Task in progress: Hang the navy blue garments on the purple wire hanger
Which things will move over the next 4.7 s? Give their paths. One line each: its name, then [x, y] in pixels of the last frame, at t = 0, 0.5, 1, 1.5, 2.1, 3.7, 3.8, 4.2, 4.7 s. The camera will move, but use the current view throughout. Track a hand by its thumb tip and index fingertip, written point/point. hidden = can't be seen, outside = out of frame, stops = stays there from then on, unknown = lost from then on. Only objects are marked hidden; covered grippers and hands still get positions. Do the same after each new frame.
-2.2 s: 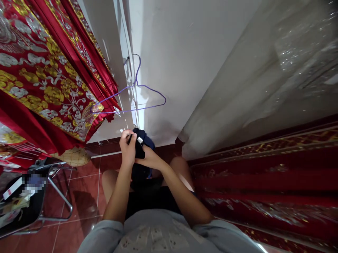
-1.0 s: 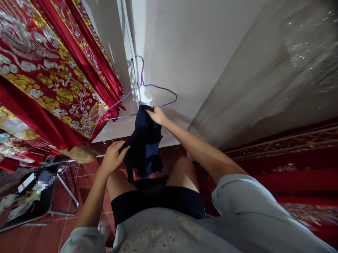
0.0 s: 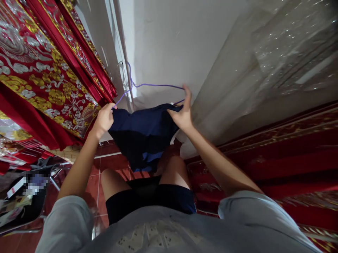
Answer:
navy blue dress: [145, 135] [146, 134] [149, 125] [146, 128] [161, 114] [140, 132] [139, 131] [136, 123] [134, 125]
purple wire hanger: [137, 91] [134, 91] [131, 87] [132, 89] [146, 71] [126, 91] stops
left hand: [114, 113]/[120, 109] [107, 109]/[113, 106] [102, 107]/[103, 114] [102, 109]/[101, 110] [114, 88]/[120, 86] [128, 121]/[124, 131] [126, 119]/[123, 131] [129, 134]/[129, 143] [128, 137]/[130, 139]
right hand: [164, 108]/[172, 91] [173, 105]/[176, 99] [172, 78]/[162, 92] [182, 95]/[171, 101] [213, 85]/[198, 84] [180, 97]/[169, 98] [180, 100]/[169, 100] [148, 127]/[150, 131] [138, 144]/[141, 152]

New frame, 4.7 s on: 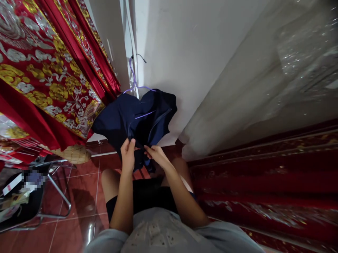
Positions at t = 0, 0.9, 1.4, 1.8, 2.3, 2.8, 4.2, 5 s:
navy blue dress: [140, 125] [143, 123] [143, 126] [148, 132] [149, 126] [143, 127] [140, 147] [147, 137]
purple wire hanger: [136, 91] [136, 91] [136, 91] [136, 91] [136, 91] [136, 91] [136, 91] [146, 91]
left hand: [135, 139]/[136, 141] [144, 149]/[145, 150] [148, 146]/[147, 148] [141, 122]/[141, 113] [136, 105]/[136, 105] [104, 135]/[113, 139] [118, 151]/[111, 154] [117, 109]/[120, 113]
right hand: [143, 145]/[146, 154] [144, 148]/[143, 151] [145, 94]/[145, 100] [145, 106]/[147, 113] [144, 123]/[146, 127] [146, 138]/[146, 141] [151, 117]/[152, 121] [172, 105]/[178, 88]

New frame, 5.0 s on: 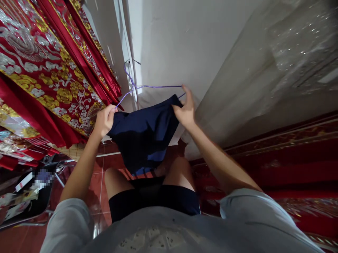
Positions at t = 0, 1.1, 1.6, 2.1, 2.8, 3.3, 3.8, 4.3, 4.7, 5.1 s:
navy blue dress: [145, 135] [150, 128] [145, 127] [139, 122] [132, 156] [149, 138] [147, 129] [145, 120] [145, 118] [145, 111]
purple wire hanger: [138, 91] [134, 90] [131, 87] [123, 79] [127, 132] [136, 100] [135, 86] [139, 85] stops
left hand: [116, 109]/[119, 113] [116, 101]/[116, 101] [114, 98]/[113, 99] [114, 102]/[114, 96] [128, 136]/[129, 144] [116, 114]/[114, 105] [129, 128]/[132, 117] [133, 134]/[137, 133] [143, 137]/[136, 128] [140, 135]/[136, 134]

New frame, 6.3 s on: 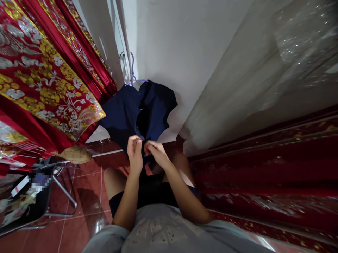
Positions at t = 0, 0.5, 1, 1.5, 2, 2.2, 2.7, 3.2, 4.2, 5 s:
navy blue dress: [140, 118] [141, 118] [140, 122] [145, 126] [143, 119] [139, 116] [146, 116] [148, 117] [142, 151] [139, 139]
left hand: [140, 140]/[141, 141] [144, 144]/[145, 145] [145, 135]/[145, 134] [136, 110]/[138, 110] [125, 107]/[125, 107] [100, 99]/[99, 103] [110, 109]/[105, 114] [101, 121]/[99, 126] [131, 131]/[125, 128] [127, 151]/[124, 157]
right hand: [145, 145]/[147, 152] [144, 141]/[143, 146] [144, 98]/[143, 106] [141, 110]/[140, 117] [138, 121]/[138, 128] [138, 131]/[138, 136] [148, 130]/[148, 137] [145, 132]/[145, 139] [135, 134]/[138, 140] [138, 101]/[137, 103]

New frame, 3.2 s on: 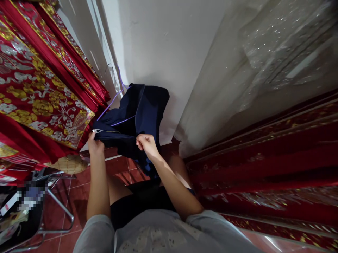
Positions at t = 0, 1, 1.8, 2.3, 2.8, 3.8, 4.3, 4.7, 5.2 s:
navy blue dress: [140, 123] [136, 157] [133, 145] [135, 144] [135, 140] [139, 135] [141, 132] [141, 129] [139, 121]
purple wire hanger: [120, 93] [120, 93] [120, 93] [120, 93] [122, 93] [125, 93] [121, 92] [123, 93] [131, 72]
left hand: [95, 129]/[94, 134] [123, 139]/[118, 135] [122, 158]/[119, 164] [102, 147]/[104, 150] unknown
right hand: [137, 139]/[138, 145] [128, 141]/[131, 146] [131, 109]/[129, 111] [148, 113]/[154, 116] [149, 114]/[157, 117] [163, 99]/[165, 95] unknown

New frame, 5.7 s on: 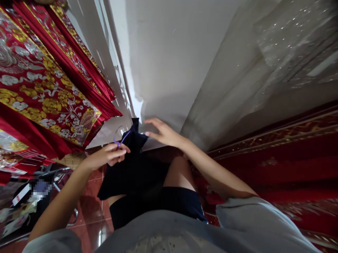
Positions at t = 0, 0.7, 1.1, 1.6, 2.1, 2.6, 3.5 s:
navy blue dress: [129, 165] [134, 127] [139, 134] [132, 125] [132, 124] [135, 126] [135, 130]
purple wire hanger: [120, 142] [116, 72] [124, 95] stops
left hand: [128, 148]/[130, 150] [105, 121]/[105, 113] [128, 133]/[128, 133] [133, 144]/[130, 134] [136, 145]/[129, 135] [137, 146]/[137, 147] [132, 110]/[132, 114]
right hand: [145, 137]/[141, 128] [165, 70]/[157, 82] [171, 94]/[167, 103] [140, 140]/[139, 149] [139, 142]/[141, 146] [135, 131]/[136, 137] [131, 109]/[134, 118]

